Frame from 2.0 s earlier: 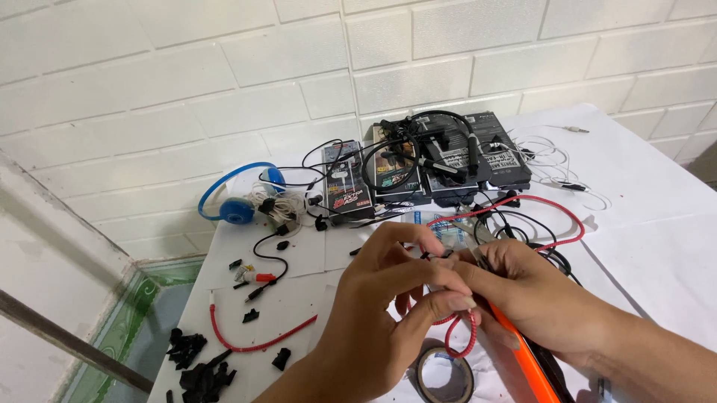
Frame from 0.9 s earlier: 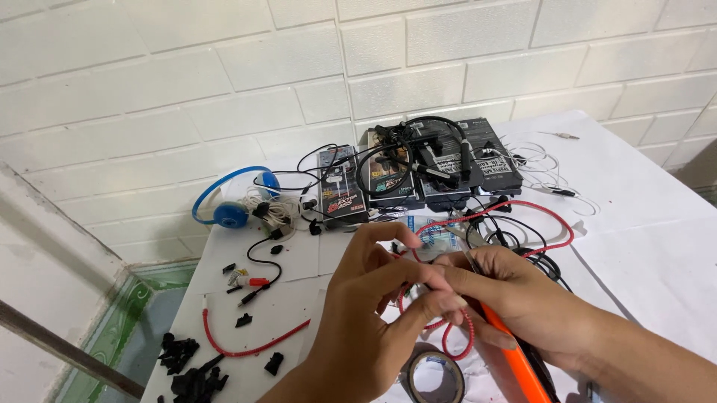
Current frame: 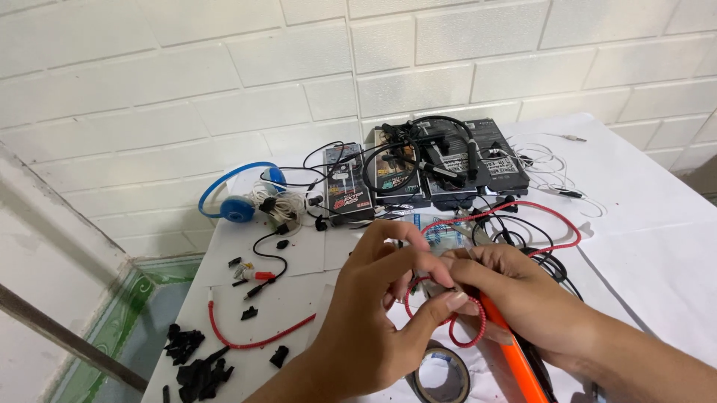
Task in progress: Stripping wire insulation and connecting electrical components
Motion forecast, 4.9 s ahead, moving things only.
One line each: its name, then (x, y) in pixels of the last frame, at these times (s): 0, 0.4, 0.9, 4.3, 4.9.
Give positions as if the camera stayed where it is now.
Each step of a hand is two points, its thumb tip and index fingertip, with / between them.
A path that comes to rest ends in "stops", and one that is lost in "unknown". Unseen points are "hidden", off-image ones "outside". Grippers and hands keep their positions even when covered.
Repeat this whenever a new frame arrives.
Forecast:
orange utility knife: (520, 354) (525, 355) (537, 347) (513, 324) (513, 324)
red braided cable: (465, 319) (467, 320) (453, 316) (437, 310) (417, 314)
small black plastic casing piece: hidden hidden hidden (415, 273) (400, 274)
left hand: (456, 307)/(445, 294) (449, 300)/(451, 298) (442, 289)/(443, 286) (427, 289)/(429, 277) (411, 285)/(412, 271)
right hand: (447, 268)/(439, 295) (445, 269)/(435, 294) (452, 258)/(432, 278) unknown

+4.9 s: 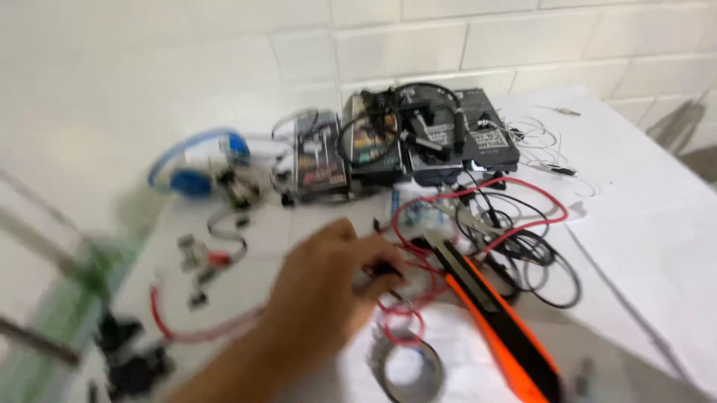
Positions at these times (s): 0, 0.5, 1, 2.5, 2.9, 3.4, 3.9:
red braided cable: (403, 313) (425, 324) (424, 327) (445, 347) (442, 350) (436, 343) (436, 344)
small black plastic casing piece: (382, 269) (392, 276) hidden hidden (425, 261) (415, 265) (408, 263)
left hand: (395, 280)/(395, 264) (424, 291)/(398, 269) (417, 283)/(419, 279) (415, 296)/(426, 301) (413, 286)/(421, 284) (408, 284)/(397, 278) (397, 283)/(397, 279)

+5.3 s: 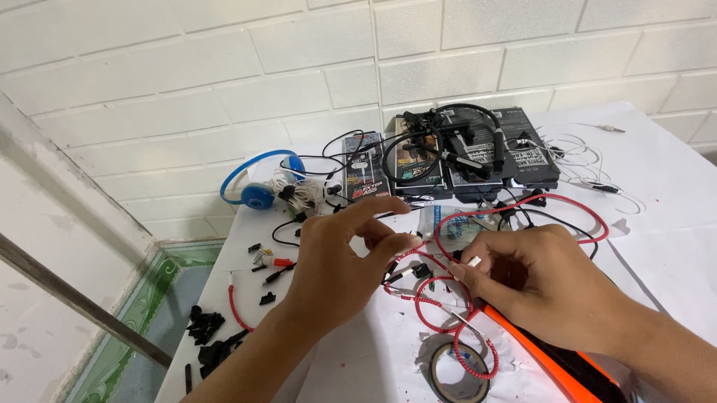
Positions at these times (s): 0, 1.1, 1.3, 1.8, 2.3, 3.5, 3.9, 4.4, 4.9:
orange utility knife: (549, 356) (549, 356) (549, 356) (549, 356) (549, 356) (549, 356) (549, 356) (553, 321) outside
small white connector: (474, 262) (470, 262) (454, 274) (464, 257) (453, 252) (449, 265) (445, 257) (441, 257) (430, 240)
small black plastic casing piece: hidden (340, 211) (336, 209) (353, 239) hidden hidden hidden hidden hidden
left hand: (411, 245)/(410, 211) (334, 221)/(347, 201) (335, 213)/(328, 230) (337, 238)/(317, 236) (453, 280)/(443, 257) (434, 273)/(431, 276) (431, 268)/(428, 267) (431, 263)/(427, 259) (420, 251)/(423, 239)
right hand: (468, 278)/(470, 291) (468, 276)/(469, 287) (465, 272)/(462, 286) (471, 244)/(499, 287) (469, 259)/(471, 284) (531, 255)/(518, 234) (533, 226)/(530, 203) (534, 326)/(531, 310) (688, 101)/(652, 158)

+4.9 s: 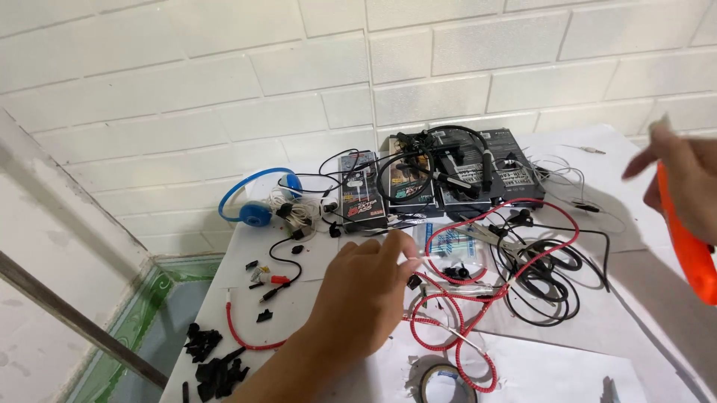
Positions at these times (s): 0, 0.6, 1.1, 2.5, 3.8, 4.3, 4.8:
orange utility knife: (688, 218) (615, 261) stops
small white connector: (420, 259) (419, 256) (418, 254) (449, 282) stops
left hand: (411, 269)/(413, 257) (387, 273)/(392, 246) (404, 270)/(403, 265) (433, 291)/(429, 287) (436, 297)/(432, 289) stops
right hand: (654, 130)/(626, 181) (482, 300)/(477, 287) (480, 294)/(460, 277) (469, 278)/(459, 294) (469, 275)/(461, 288) (468, 276)/(467, 292) (472, 271)/(476, 309)

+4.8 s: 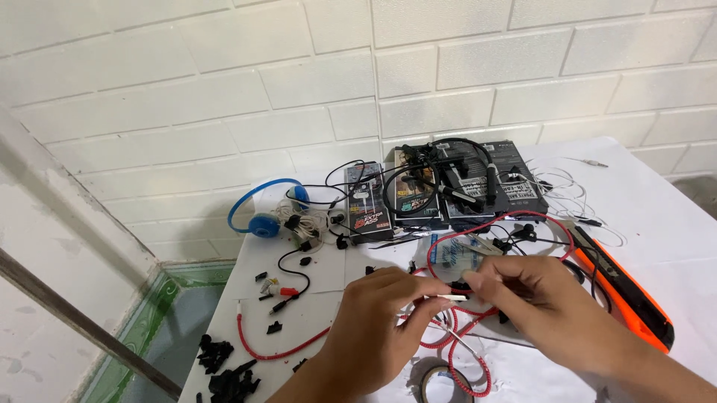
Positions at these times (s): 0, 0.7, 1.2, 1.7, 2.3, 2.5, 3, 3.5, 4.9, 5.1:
small white connector: (455, 298) (466, 303) (470, 303) (474, 305) (475, 306) (473, 304) (459, 297) stops
small blue-handled blade tool: outside outside outside outside outside outside outside (584, 393) (480, 306) (486, 305)
left hand: (446, 309)/(443, 296) (458, 318)/(462, 275) (459, 316)/(458, 277) (463, 319)/(463, 280) (466, 321)/(466, 281) (466, 317)/(464, 281) (453, 309)/(450, 271) (452, 304)/(452, 269) (452, 298)/(447, 257) (458, 303)/(451, 262)
right hand: (478, 281)/(482, 318) (482, 293)/(496, 326) (512, 264)/(517, 306) (519, 250)/(527, 300) (521, 246)/(528, 298) (511, 260)/(527, 301) (531, 339)/(598, 349) outside (488, 295)/(486, 327) (488, 297)/(469, 314)

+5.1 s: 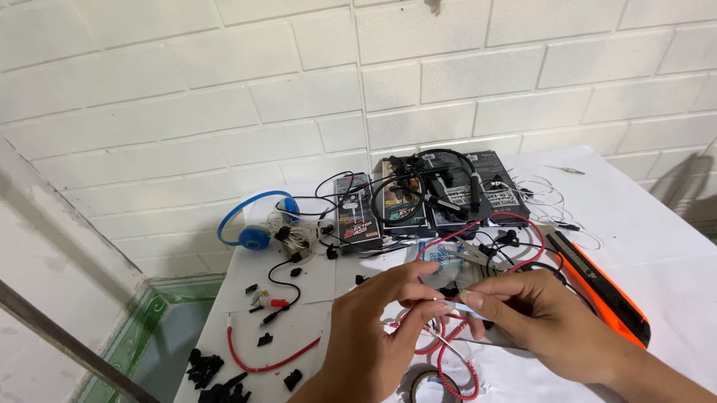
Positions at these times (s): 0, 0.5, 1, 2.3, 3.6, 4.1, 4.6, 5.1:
small white connector: (441, 301) (457, 303) (436, 286) (428, 293) (442, 308) (446, 304) (439, 295) (440, 299)
small blue-handled blade tool: (470, 310) (475, 312) (474, 310) (497, 311) (496, 315) (501, 309) stops
left hand: (443, 309)/(435, 270) (446, 310)/(446, 305) (422, 287)/(432, 289) (440, 312)/(436, 308) (444, 322)/(436, 314) (439, 317)/(442, 303) (438, 316)/(436, 271) (438, 319)/(439, 283)
right hand: (474, 303)/(456, 320) (468, 302)/(454, 315) (465, 313)/(454, 324) (460, 313)/(459, 323) (461, 318)/(467, 319) (468, 306)/(472, 310) (469, 306)/(473, 312) (468, 294)/(472, 297)

